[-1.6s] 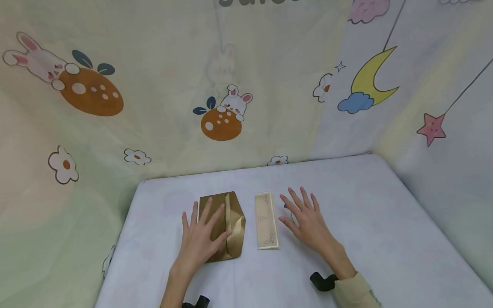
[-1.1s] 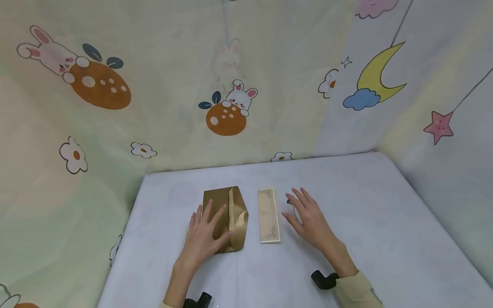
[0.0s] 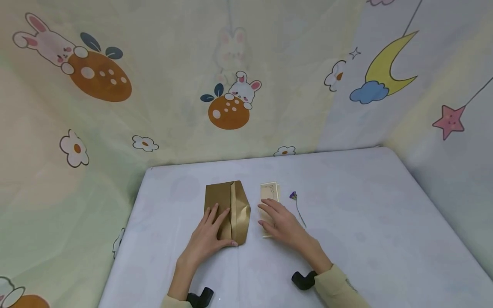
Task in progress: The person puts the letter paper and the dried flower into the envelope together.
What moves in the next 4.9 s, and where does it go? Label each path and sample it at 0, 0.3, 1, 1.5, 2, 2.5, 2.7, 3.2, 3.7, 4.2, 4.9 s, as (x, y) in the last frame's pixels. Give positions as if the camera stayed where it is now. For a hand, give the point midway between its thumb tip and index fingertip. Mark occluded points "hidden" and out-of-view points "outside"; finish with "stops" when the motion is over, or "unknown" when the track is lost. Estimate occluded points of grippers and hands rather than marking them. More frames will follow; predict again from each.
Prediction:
right hand: (261, 216) (249, 219) (237, 219) (237, 219) (237, 219) (238, 219) (238, 219) (240, 220) (254, 209) (277, 203) (275, 212)

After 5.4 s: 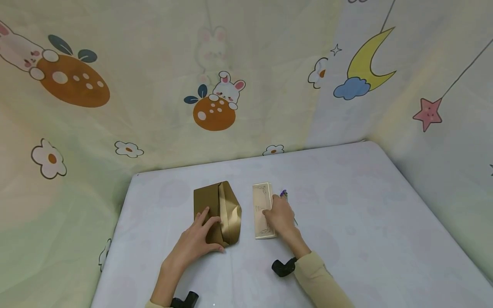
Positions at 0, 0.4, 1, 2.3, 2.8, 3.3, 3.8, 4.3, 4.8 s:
folded cream letter paper: (264, 210) (265, 211) (264, 212) (238, 210) (231, 211) (226, 212) (224, 213) (222, 213) (219, 213)
right hand: (270, 207) (274, 203) (272, 203) (244, 201) (238, 203) (230, 206) (227, 208) (225, 208) (221, 209)

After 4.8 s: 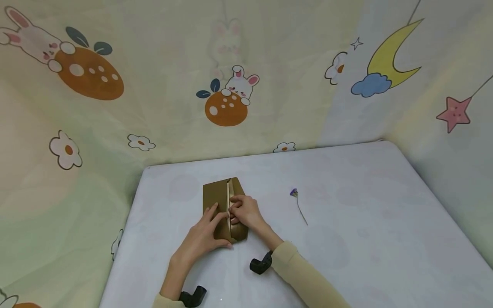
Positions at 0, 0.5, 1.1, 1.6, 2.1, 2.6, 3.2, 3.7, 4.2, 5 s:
purple dried flower: (298, 204) (298, 204) (298, 204) (298, 204) (298, 204) (298, 203) (299, 203) (295, 200) (285, 199) (267, 203)
right hand: (231, 206) (230, 204) (247, 203) (278, 199) (306, 201) (302, 207) (306, 211) (301, 205) (290, 206) (270, 211)

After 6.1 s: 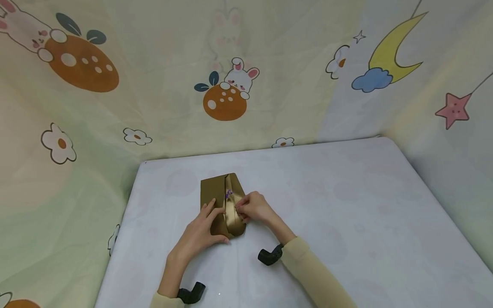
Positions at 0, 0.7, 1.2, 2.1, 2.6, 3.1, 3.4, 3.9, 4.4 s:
purple dried flower: (233, 204) (226, 205) (226, 200) (226, 195) hidden hidden hidden hidden hidden
right hand: (238, 211) (228, 210) (225, 206) (227, 200) (226, 199) (225, 196) (228, 195) (237, 196) (232, 206)

